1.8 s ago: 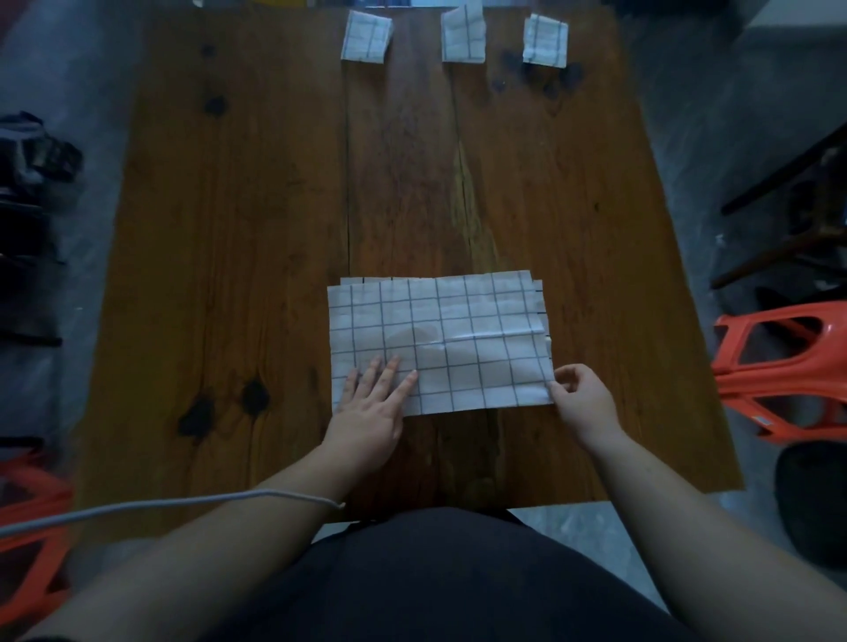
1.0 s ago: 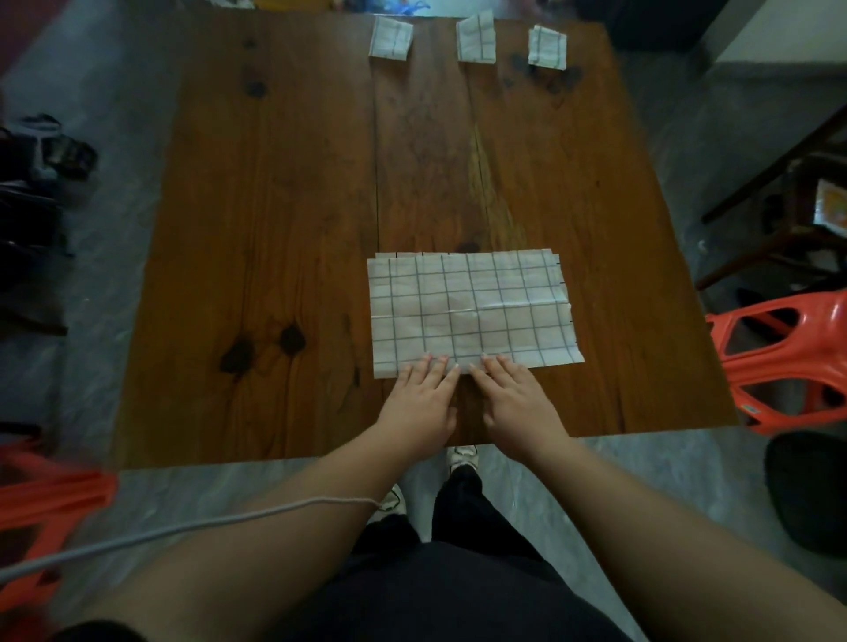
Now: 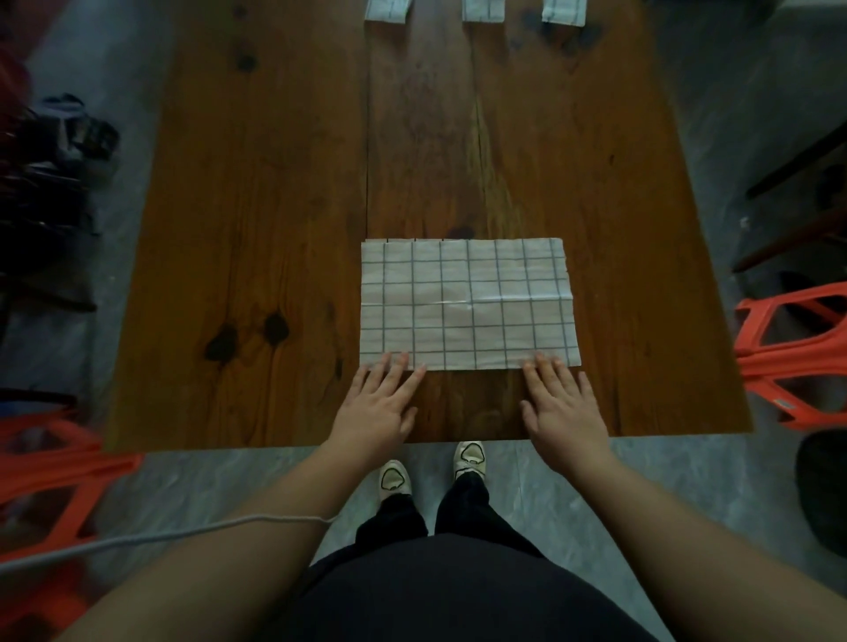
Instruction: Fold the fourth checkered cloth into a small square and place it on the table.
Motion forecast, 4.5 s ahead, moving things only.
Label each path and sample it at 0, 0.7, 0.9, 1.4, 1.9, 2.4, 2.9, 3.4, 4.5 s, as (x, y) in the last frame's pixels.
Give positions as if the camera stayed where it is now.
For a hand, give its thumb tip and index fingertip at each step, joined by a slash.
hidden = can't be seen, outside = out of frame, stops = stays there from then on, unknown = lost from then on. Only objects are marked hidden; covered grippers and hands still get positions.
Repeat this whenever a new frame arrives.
white checkered cloth: (468, 303) (475, 306) (476, 305) (477, 304) (469, 309) (416, 338) (360, 398) (356, 414) (352, 367)
left hand: (416, 401)/(420, 357) (464, 411)/(462, 364) (430, 408)/(431, 365) (413, 393)/(404, 357) (468, 389)/(483, 352) (412, 405)/(421, 359) (326, 456)/(343, 422) (302, 463)/(335, 432) (315, 441)/(313, 387)
right hand: (525, 396)/(531, 355) (487, 407)/(492, 363) (539, 401)/(548, 361) (571, 368)/(563, 361) (540, 394)/(544, 398) (448, 436)/(452, 408) (476, 445)/(438, 385) (429, 446)/(397, 410) (415, 432)/(398, 393)

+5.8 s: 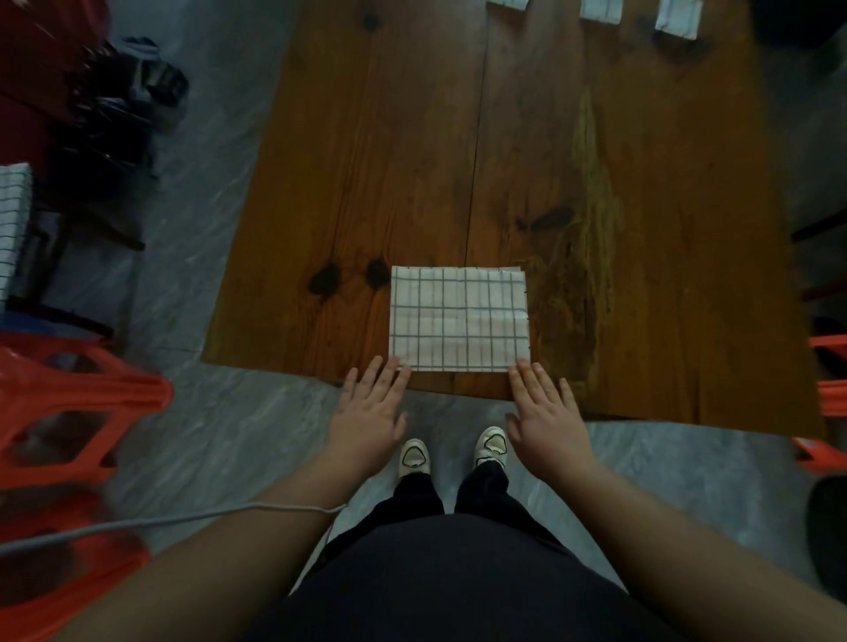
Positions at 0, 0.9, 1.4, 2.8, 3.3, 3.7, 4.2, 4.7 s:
white checkered cloth: (459, 319) (453, 317) (452, 316) (459, 308) (471, 337) (489, 354) (500, 338) (495, 338)
left hand: (407, 408)/(404, 362) (405, 405)/(393, 355) (438, 400)/(443, 349) (411, 347)/(410, 346) (437, 386)/(459, 346) (440, 392)/(453, 377) (454, 344)/(452, 291) (481, 407)/(483, 355)
right hand: (507, 408)/(517, 362) (519, 408)/(532, 361) (484, 401)/(486, 353) (459, 378)/(456, 352) (504, 392)/(499, 383) (531, 404)/(523, 383) (542, 355)/(543, 346) (514, 407)/(510, 366)

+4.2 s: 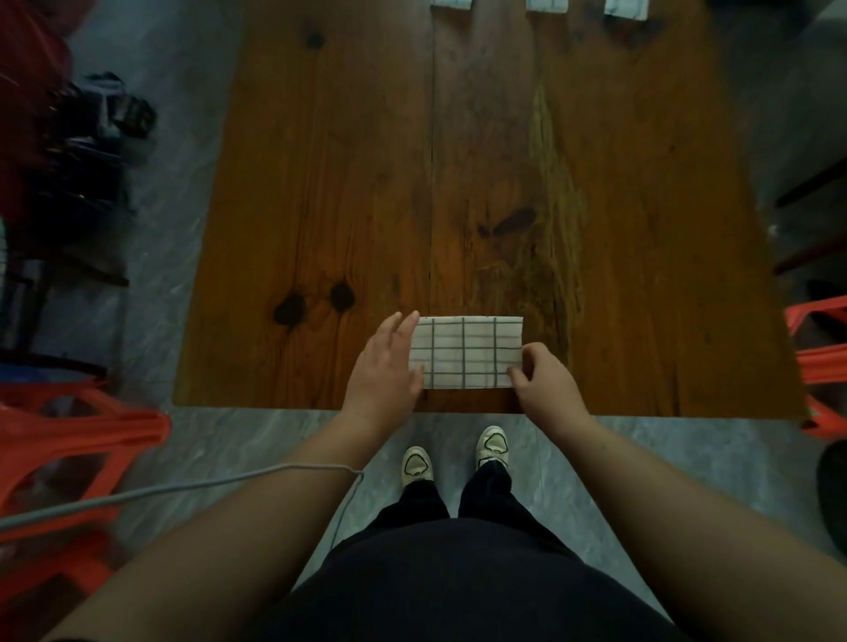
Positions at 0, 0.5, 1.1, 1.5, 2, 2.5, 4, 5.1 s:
white checkered cloth: (466, 352) (463, 351) (462, 352) (462, 351) (461, 353) (461, 352) (452, 341) (479, 417)
left hand: (419, 364)/(411, 311) (455, 423)/(453, 370) (435, 424)/(425, 372) (453, 429)/(449, 376) (455, 423)/(445, 370) (420, 427)/(422, 377) (414, 323)/(427, 314) (469, 359)/(478, 349)
right hand: (512, 364)/(512, 354) (488, 420)/(481, 378) (502, 423)/(511, 376) (479, 423)/(479, 375) (480, 419)/(486, 370) (508, 413)/(503, 376) (488, 338)/(483, 323) (495, 365)/(485, 359)

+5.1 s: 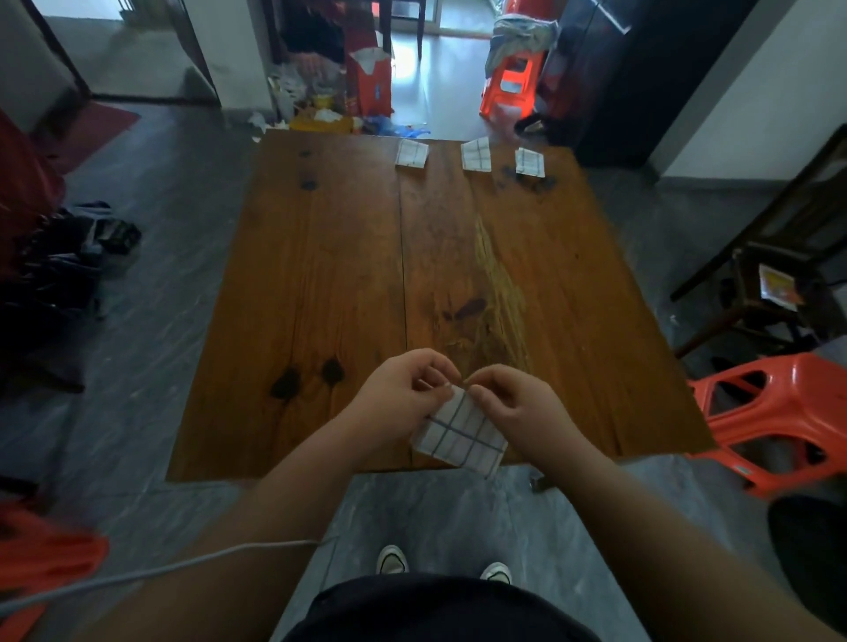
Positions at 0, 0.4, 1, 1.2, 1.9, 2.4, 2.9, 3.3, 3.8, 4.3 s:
white checkered cloth: (462, 432) (521, 451) outside outside outside outside outside (846, 168) (720, 74) (648, 25)
left hand: (451, 387)/(457, 378) (519, 382)/(517, 391) outside outside outside outside outside (833, 169)/(827, 169) (712, 74)/(707, 77) (643, 23)/(638, 28)
right hand: (469, 391)/(462, 387) (527, 404)/(523, 415) outside outside outside outside outside outside (735, 76)/(729, 77) (659, 30)/(656, 29)

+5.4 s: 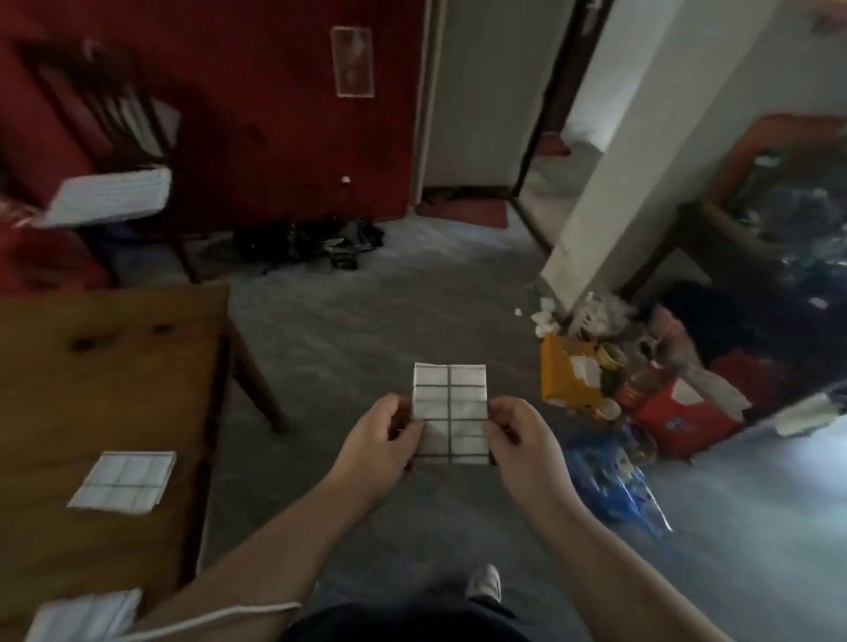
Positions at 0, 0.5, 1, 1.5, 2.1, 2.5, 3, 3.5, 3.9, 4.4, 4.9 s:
white checkered cloth: (450, 413) (319, 282) (194, 328) (130, 362) (142, 366) (142, 369) (134, 380) stops
white checkered cloth: (124, 481) (124, 481) (124, 481) (124, 481) (124, 481) (124, 481) (124, 481) (124, 481) (129, 475) (127, 480) (100, 488)
left hand: (421, 418)/(424, 414) (307, 290)/(307, 286) (184, 333)/(177, 334) (115, 371)/(99, 376) (150, 369)/(98, 363) (156, 373)/(103, 374) (146, 381)/(107, 379) (145, 386)/(101, 381) (129, 481)/(86, 482) (142, 499)/(96, 494) (111, 503)/(63, 506)
right hand: (483, 421)/(482, 403) (344, 268)/(337, 256) (208, 301)/(197, 295) (137, 336)/(124, 338) (162, 349)/(121, 352) (157, 346)/(122, 352) (151, 356)/(111, 361) (149, 353)/(106, 357) (159, 419)/(113, 435) (162, 453)/(115, 457) (122, 457)/(91, 464)

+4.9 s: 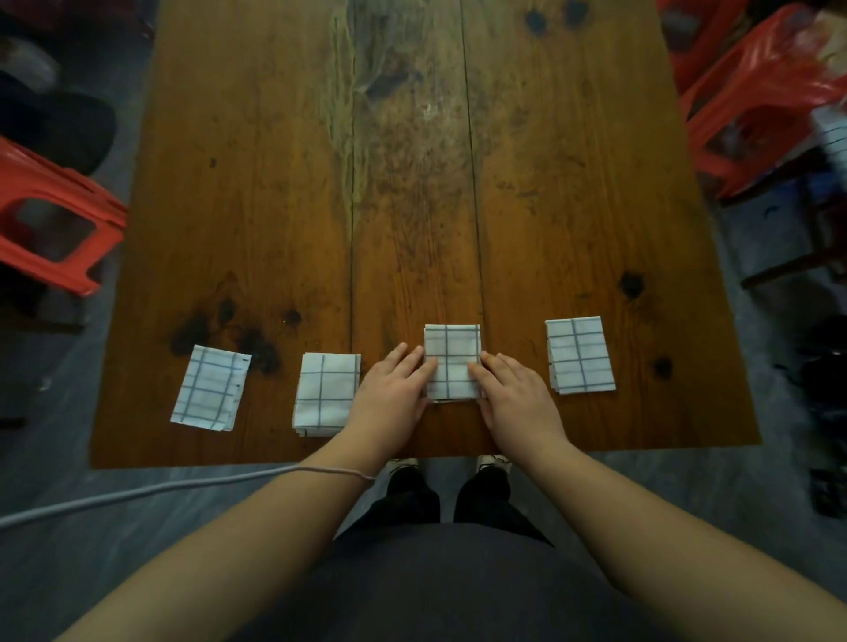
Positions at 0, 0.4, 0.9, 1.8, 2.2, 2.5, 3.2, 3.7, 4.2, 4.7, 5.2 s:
white checkered cloth: (326, 393) (326, 393) (326, 393) (330, 395) (333, 382) (338, 358) stops
white checkered cloth: (212, 388) (212, 388) (212, 388) (212, 388) (212, 388) (212, 388) (212, 388) (218, 386) (224, 386) (239, 359) (234, 358)
left hand: (431, 391)/(433, 348) (438, 386)/(443, 347) (431, 391)/(435, 347) (296, 428)/(311, 400) (302, 415)/(315, 382) (312, 382)/(322, 351) (312, 379)/(322, 342) (201, 411)/(204, 376) (171, 421)/(185, 395) (199, 386)/(211, 357) (193, 387)/(203, 358)
right hand: (477, 390)/(473, 357) (487, 386)/(484, 354) (480, 392)/(475, 349) (342, 424)/(345, 386) (348, 412)/(351, 371) (357, 381)/(357, 345) (360, 389)/(364, 347) (232, 409)/(228, 370) (213, 426)/(223, 387) (236, 386)/(243, 352) (238, 388)/(236, 353)

